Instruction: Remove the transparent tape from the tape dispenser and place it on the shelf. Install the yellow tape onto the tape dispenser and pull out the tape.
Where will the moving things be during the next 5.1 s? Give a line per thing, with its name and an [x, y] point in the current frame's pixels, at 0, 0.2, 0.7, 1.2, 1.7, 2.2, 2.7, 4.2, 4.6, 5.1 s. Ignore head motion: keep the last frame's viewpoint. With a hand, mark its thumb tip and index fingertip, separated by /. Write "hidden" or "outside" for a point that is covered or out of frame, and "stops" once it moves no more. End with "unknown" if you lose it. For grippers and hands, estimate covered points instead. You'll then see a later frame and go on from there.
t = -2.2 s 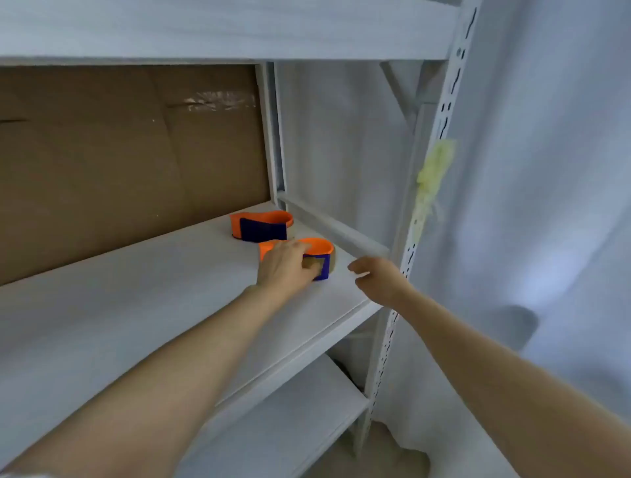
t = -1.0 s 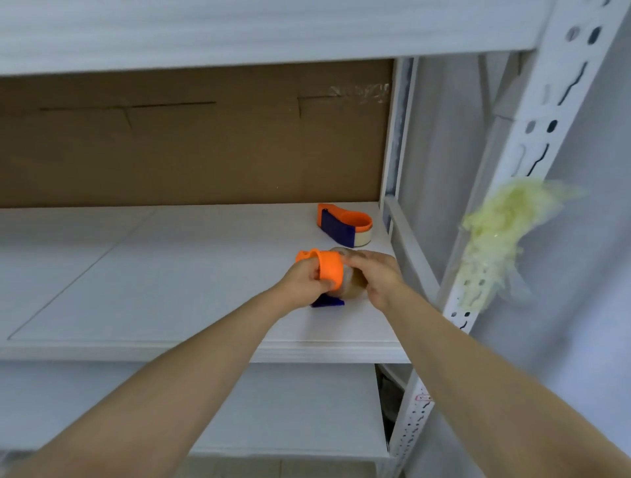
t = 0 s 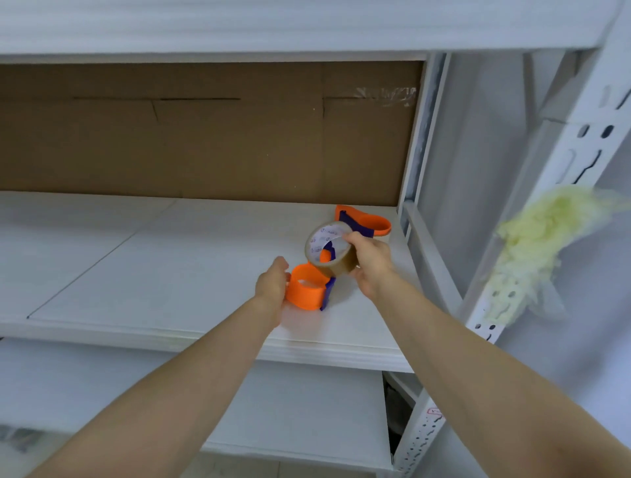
orange and blue tape dispenser: [313, 282] [321, 289] [325, 277] stops
brownish transparent tape roll: [332, 249] [337, 246] [293, 224] [86, 250] outside outside outside outside hidden hidden
yellow tape roll with green-and-white core: hidden hidden outside outside outside outside outside outside [33, 245] [170, 295]
left hand: [292, 266]/[298, 277] [329, 289]/[312, 287] [262, 248]/[264, 254] [29, 274]/[34, 261] outside outside outside outside outside [112, 266]/[140, 287]
right hand: [341, 238]/[341, 240] [348, 230]/[354, 240] [306, 215]/[315, 213] [63, 243]/[97, 216] outside outside outside outside outside [130, 312]/[128, 313]

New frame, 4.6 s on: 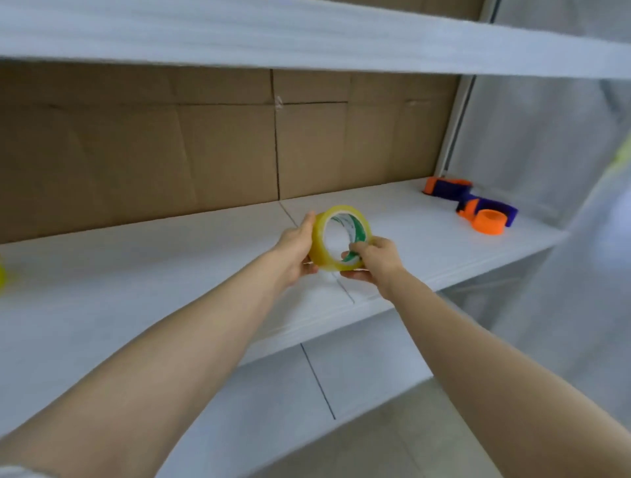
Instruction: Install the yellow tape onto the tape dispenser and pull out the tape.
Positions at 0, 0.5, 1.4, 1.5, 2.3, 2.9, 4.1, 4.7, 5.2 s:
orange and blue tape dispenser: [487, 214] [487, 214] [487, 214] [487, 214] [487, 214] [487, 214] [511, 215] [509, 218] [520, 217]
yellow tape roll with green-and-white core: [341, 239] [487, 233] [514, 178] [511, 182] [479, 190] [473, 218] [487, 216] [489, 217] [492, 218]
left hand: [313, 210]/[321, 236] [501, 210]/[485, 228] [536, 177]/[529, 163] [549, 180]/[539, 169] [503, 173]/[504, 180] [485, 205]/[480, 217] [509, 201]/[513, 200] [518, 211]/[513, 202] [516, 201]/[526, 204]
right hand: [350, 248]/[349, 246] [507, 239]/[507, 239] [538, 183]/[536, 176] [534, 181]/[526, 175] [528, 199]/[513, 191] [490, 218]/[481, 212] [533, 202]/[523, 209] [525, 201]/[522, 216] [529, 208]/[520, 219]

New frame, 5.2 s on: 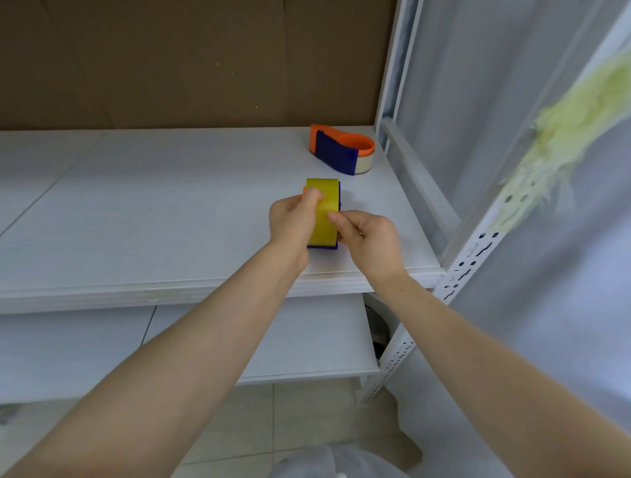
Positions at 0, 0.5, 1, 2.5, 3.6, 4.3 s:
orange and blue tape dispenser: [325, 223] [323, 220] [322, 200] [329, 187] [320, 182] [322, 178]
left hand: [319, 192]/[320, 203] [315, 196]/[323, 206] [328, 194]/[332, 197] [316, 179]/[322, 192] [317, 198]/[331, 200] [329, 210]/[333, 202]
right hand: [329, 212]/[329, 227] [334, 178]/[331, 200] [328, 195]/[328, 222] [326, 208]/[333, 207] [325, 206]/[326, 195] [323, 220]/[328, 209]

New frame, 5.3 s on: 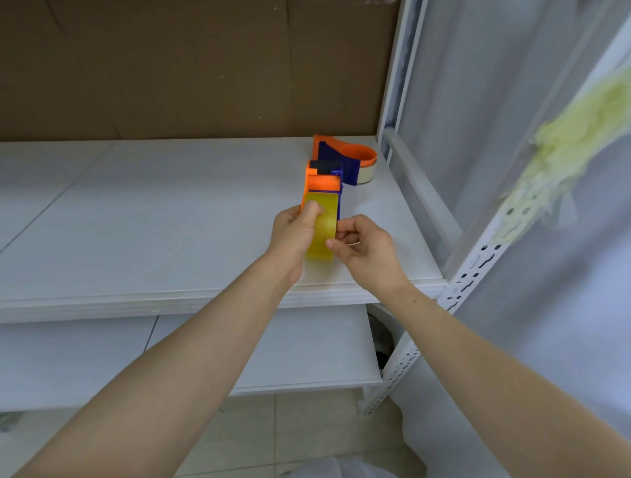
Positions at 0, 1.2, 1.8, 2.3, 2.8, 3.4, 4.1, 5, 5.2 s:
orange and blue tape dispenser: [324, 191] [328, 191] [327, 189] [324, 189] [315, 187] [311, 188] stops
left hand: [321, 208]/[327, 213] [330, 216]/[333, 211] [334, 213]/[338, 209] [323, 235]/[329, 213] [333, 225]/[336, 205] [338, 222]/[339, 207] [332, 215]/[335, 203] [335, 222]/[337, 206] [334, 221]/[336, 205]
right hand: [327, 239]/[332, 229] [324, 238]/[331, 229] [324, 236]/[331, 226] [325, 240]/[331, 230] [336, 200]/[328, 186] [336, 213]/[335, 188] [320, 197]/[323, 196] [329, 211]/[325, 201] [328, 204]/[324, 200]

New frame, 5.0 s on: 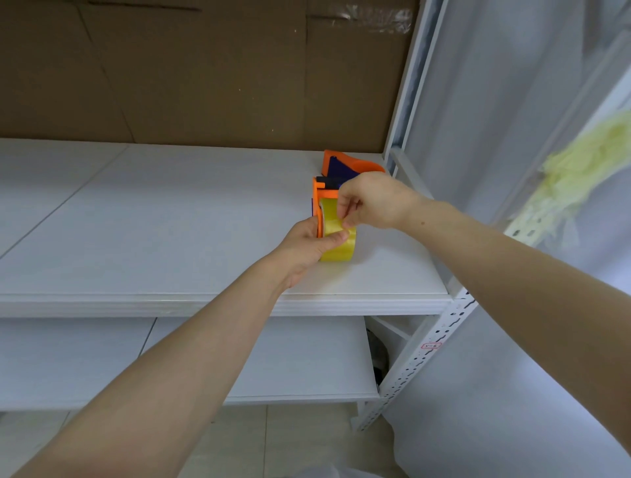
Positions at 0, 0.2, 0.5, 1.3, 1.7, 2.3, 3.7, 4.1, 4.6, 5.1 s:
orange and blue tape dispenser: [323, 198] [322, 199] [323, 198] [337, 223] [337, 228] [336, 224] [340, 227] [338, 229] [341, 234] [342, 240]
yellow tape roll with green-and-white core: [338, 230] [336, 230] [338, 230] [333, 236] [328, 239] [318, 241] [318, 245] [314, 248] stops
left hand: [347, 234]/[348, 219] [346, 233]/[347, 218] [347, 233]/[348, 219] [339, 214]/[343, 231] [336, 229]/[340, 231] [324, 208]/[324, 235] [320, 210]/[326, 238] [319, 229]/[321, 243] [316, 210]/[324, 236] [315, 208]/[315, 241]
right hand: [342, 223]/[338, 213] [342, 216]/[338, 213] [339, 217]/[332, 206] [347, 192]/[344, 189] [330, 194]/[333, 197] [338, 177]/[339, 187] [343, 168]/[356, 174] [346, 195]/[361, 199] [353, 177]/[361, 186] [353, 201]/[369, 206]

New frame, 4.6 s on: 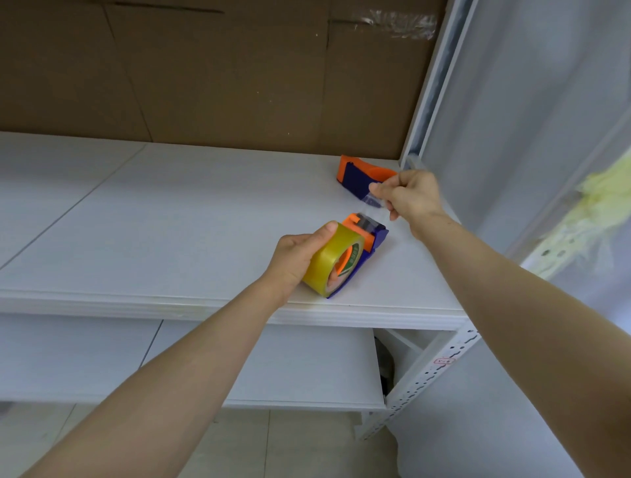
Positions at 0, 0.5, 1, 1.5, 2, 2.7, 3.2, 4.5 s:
orange and blue tape dispenser: [359, 245] [360, 252] [361, 255] [362, 267] [367, 272] stops
left hand: [334, 220]/[341, 247] [333, 217]/[332, 252] [332, 236]/[344, 216] [364, 233]/[360, 220] [368, 251]/[353, 224] [362, 242]/[353, 228] [377, 252]/[360, 232] [380, 261]/[355, 235]
right hand: [372, 187]/[380, 196] [371, 211]/[387, 217] [374, 219]/[381, 221] [375, 235]/[391, 237] [382, 251]/[394, 250] [376, 236]/[391, 245] [371, 235]/[383, 241] [386, 254]/[386, 251]

